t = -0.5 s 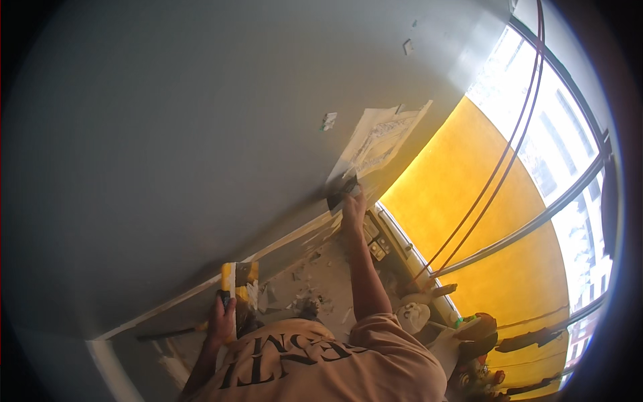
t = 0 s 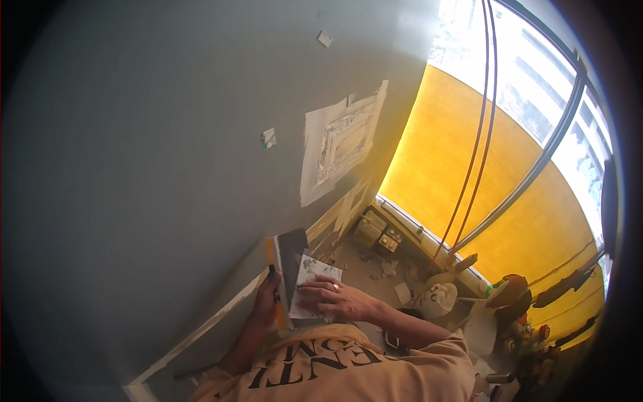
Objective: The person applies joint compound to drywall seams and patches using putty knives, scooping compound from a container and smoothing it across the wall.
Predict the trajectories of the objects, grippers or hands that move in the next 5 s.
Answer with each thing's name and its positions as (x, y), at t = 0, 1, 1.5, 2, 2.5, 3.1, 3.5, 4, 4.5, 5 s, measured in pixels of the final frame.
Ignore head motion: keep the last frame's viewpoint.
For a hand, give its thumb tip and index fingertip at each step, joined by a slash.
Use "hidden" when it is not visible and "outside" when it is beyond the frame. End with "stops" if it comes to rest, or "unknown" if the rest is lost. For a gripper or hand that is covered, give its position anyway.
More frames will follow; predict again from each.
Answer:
wide yellow-handled skimming blade: (286, 273) (356, 222) (289, 276) (268, 301) (285, 295) (367, 266) (398, 304) (441, 325) (443, 334) (260, 334)
small metal scraper: (315, 284) (364, 244) (368, 162) (366, 157) (337, 222) (402, 289) (416, 335) (453, 381) (444, 363) (373, 258)
left hand: (277, 276)/(285, 270) (348, 231)/(335, 222) (287, 276)/(273, 274) (266, 304)/(250, 301) (280, 296)/(270, 291) (361, 262)/(369, 263) (395, 298)/(399, 297) (439, 323)/(438, 316) (439, 341)/(434, 324) (264, 337)/(255, 326)
right hand: (326, 304)/(305, 301) (371, 238)/(366, 229) (364, 170)/(367, 157) (362, 168)/(367, 150) (344, 234)/(338, 215) (399, 311)/(394, 293) (405, 351)/(407, 337) (450, 381)/(458, 374) (444, 360)/(447, 350) (378, 257)/(379, 249)

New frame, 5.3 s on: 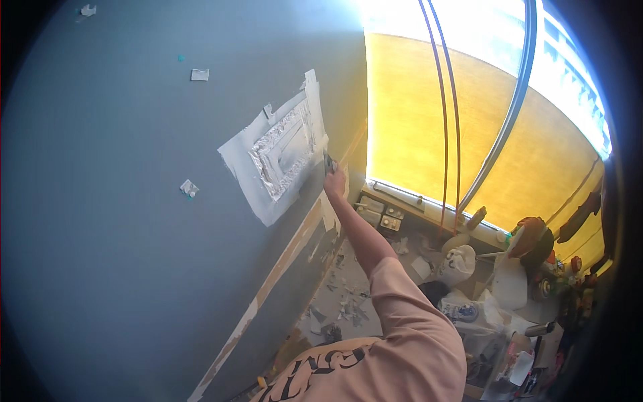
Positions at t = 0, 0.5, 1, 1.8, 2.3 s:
wide yellow-handled skimming blade: (262, 382) (253, 376) (324, 359) (433, 305) (510, 365)
small metal scraper: (329, 164) (330, 165) (302, 253) outside hidden
left hand: (274, 366)/(268, 361) (270, 353)/(266, 345) (270, 348)/(269, 339) (432, 307)/(437, 298) (514, 356)/(517, 351)
right hand: (330, 171)/(331, 162) (331, 173)/(330, 158) (310, 261)/(299, 248) outside outside

